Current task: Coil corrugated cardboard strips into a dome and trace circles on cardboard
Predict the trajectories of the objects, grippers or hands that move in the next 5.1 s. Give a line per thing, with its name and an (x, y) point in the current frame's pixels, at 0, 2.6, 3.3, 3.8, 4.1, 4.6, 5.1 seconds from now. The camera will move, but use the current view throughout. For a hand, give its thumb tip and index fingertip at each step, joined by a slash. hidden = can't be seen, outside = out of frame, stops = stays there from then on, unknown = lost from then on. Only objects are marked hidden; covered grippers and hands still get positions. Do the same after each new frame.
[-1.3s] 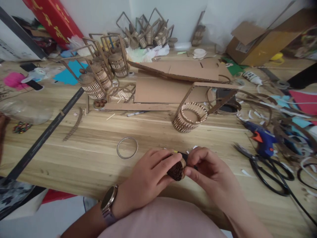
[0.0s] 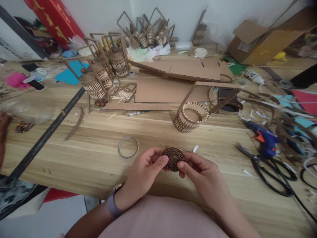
coiled cardboard disc: (172, 159) (154, 128) (163, 140) (129, 137) (127, 148) (147, 163) (170, 166)
long corrugated cardboard strip: hidden hidden (162, 123) (215, 144) (221, 146) (236, 151) (230, 148)
left hand: (171, 156)/(171, 157) (157, 141)/(156, 120) (151, 133)/(172, 132) (111, 128)/(144, 135) (108, 135)/(144, 153) (128, 152)/(169, 164) (165, 159)/(187, 170)

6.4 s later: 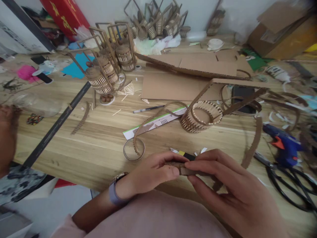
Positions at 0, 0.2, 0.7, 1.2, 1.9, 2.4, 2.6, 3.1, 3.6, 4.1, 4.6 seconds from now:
long corrugated cardboard strip: (249, 155) (252, 155) (255, 157) (258, 161) (279, 179) (192, 179) (274, 225) (265, 205) (261, 187) (252, 176) (244, 164)
left hand: (181, 171)/(190, 163) (182, 170)/(188, 161) (185, 174)/(188, 160) (184, 176)/(187, 162) (181, 177)/(187, 160) (182, 173)/(185, 154) (188, 181)/(182, 154) (181, 176)/(183, 155) (186, 181)/(180, 153) (188, 179)/(178, 149) (185, 192)/(183, 152)
right hand: (192, 173)/(183, 169) (196, 175)/(186, 171) (198, 177)/(187, 174) (193, 180)/(182, 175) (182, 179)/(180, 171) (188, 172)/(179, 173) (187, 172)/(176, 175) (188, 171)/(176, 165) (190, 173)/(178, 167) (190, 172)/(177, 161) (191, 172)/(180, 164)

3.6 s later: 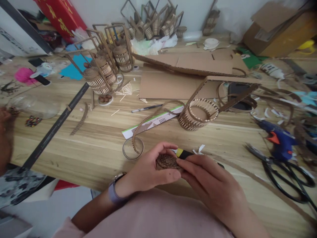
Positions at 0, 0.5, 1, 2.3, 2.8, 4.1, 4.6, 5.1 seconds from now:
coiled cardboard disc: (168, 163) (170, 160) (169, 166) (172, 163) (174, 162) (167, 185) (184, 191) (185, 190)
long corrugated cardboard strip: (255, 178) (247, 169) (239, 157) (207, 127) (201, 130) (224, 189) (256, 190) (218, 224)
thin roll of double-sided tape: (133, 147) (133, 147) (133, 147) (133, 147) (133, 147) (140, 154) (175, 154) (178, 155)
left hand: (184, 176)/(178, 150) (186, 175)/(176, 147) (182, 186)/(181, 149) (184, 180)/(180, 153) (181, 182)/(180, 151) (178, 218)/(175, 163) (202, 232)/(195, 176) (207, 237)/(197, 179)
right hand: (187, 168)/(176, 163) (188, 168)/(175, 158) (189, 168)/(178, 160) (191, 180)/(174, 172) (189, 168)/(186, 157) (150, 162)/(147, 162) (191, 157)/(183, 155) (189, 154)/(190, 136)

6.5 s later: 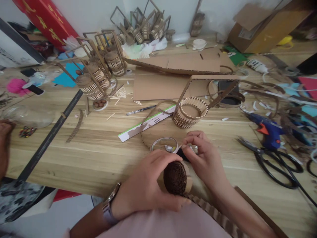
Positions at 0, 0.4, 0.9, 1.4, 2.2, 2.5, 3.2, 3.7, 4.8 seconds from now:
coiled cardboard disc: (177, 178) (180, 179) (181, 189) (175, 174) (174, 165) (175, 165) (175, 168) stops
long corrugated cardboard strip: (218, 216) (218, 216) (206, 223) (218, 214) (213, 209) (213, 210) (214, 214) (212, 213) (213, 218)
thin roll of double-sided tape: (164, 147) (164, 146) (168, 146) (170, 137) (167, 140) stops
short piece of white tape: hidden hidden (198, 132) (177, 134) (191, 164) (187, 164) (186, 161) (182, 161) (182, 166)
left hand: (195, 207)/(184, 163) (201, 211)/(187, 162) (203, 231)/(188, 171) (194, 203)/(183, 160) (185, 182)/(180, 149) (186, 183)/(180, 149) (188, 184)/(183, 153) (185, 180)/(182, 155) (181, 182)/(179, 149)
right hand: (183, 144)/(182, 147) (183, 141)/(183, 145) (196, 132)/(196, 135) (180, 147)/(169, 135) (195, 164)/(188, 159) (188, 166)/(183, 161) (184, 168)/(184, 161) (179, 171)/(178, 156) (178, 180)/(171, 154)

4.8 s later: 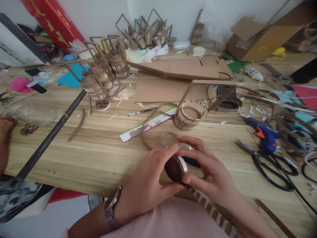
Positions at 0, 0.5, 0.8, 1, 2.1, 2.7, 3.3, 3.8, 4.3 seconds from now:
coiled cardboard disc: (175, 168) (174, 165) (174, 163) (174, 162) (173, 163) (174, 164) (176, 166) (174, 159) (169, 153)
long corrugated cardboard strip: (213, 212) (222, 208) (209, 204) (209, 208) (205, 211) (211, 210) (218, 207) (223, 210) (216, 180)
short piece of white tape: (183, 164) (180, 158) (180, 155) (180, 154) (179, 154) (181, 155) (210, 148) stops
left hand: (182, 181)/(181, 148) (182, 177)/(181, 151) (181, 173)/(180, 149) (182, 171)/(179, 147) (181, 174)/(179, 148) (181, 174)/(180, 150) (180, 180)/(178, 150) (174, 168)/(175, 145) (170, 159)/(169, 139)
right hand: (179, 177)/(173, 153) (188, 165)/(185, 170) (188, 164)/(184, 166) (188, 163)/(183, 162) (189, 159)/(183, 164) (190, 158)/(188, 167) (227, 144)/(223, 147) (183, 168)/(180, 176) (180, 162)/(175, 166)

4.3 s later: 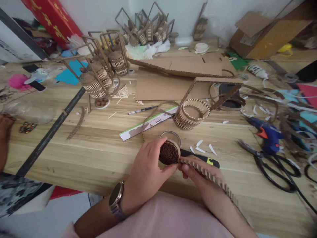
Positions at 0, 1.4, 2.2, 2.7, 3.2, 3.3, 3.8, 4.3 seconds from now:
coiled cardboard disc: (169, 153) (177, 164) (184, 170) (178, 166) (180, 173) (181, 174) (179, 173) (179, 167)
long corrugated cardboard strip: (218, 182) (207, 154) (210, 159) (214, 158) (214, 164) (214, 165) (219, 166) (218, 161)
left hand: (170, 159)/(169, 139) (172, 158)/(176, 153) (184, 174)/(186, 168) (174, 166)/(177, 165) (173, 173)/(175, 174) (173, 175)/(175, 175) (173, 175)/(176, 177) (173, 167)/(171, 174)
right hand: (181, 163)/(176, 166) (184, 160)/(187, 174) (187, 168)/(190, 181) (190, 169)/(191, 176) (191, 173)/(184, 182) (191, 175)/(185, 184) (184, 175)/(182, 180) (189, 170)/(184, 173)

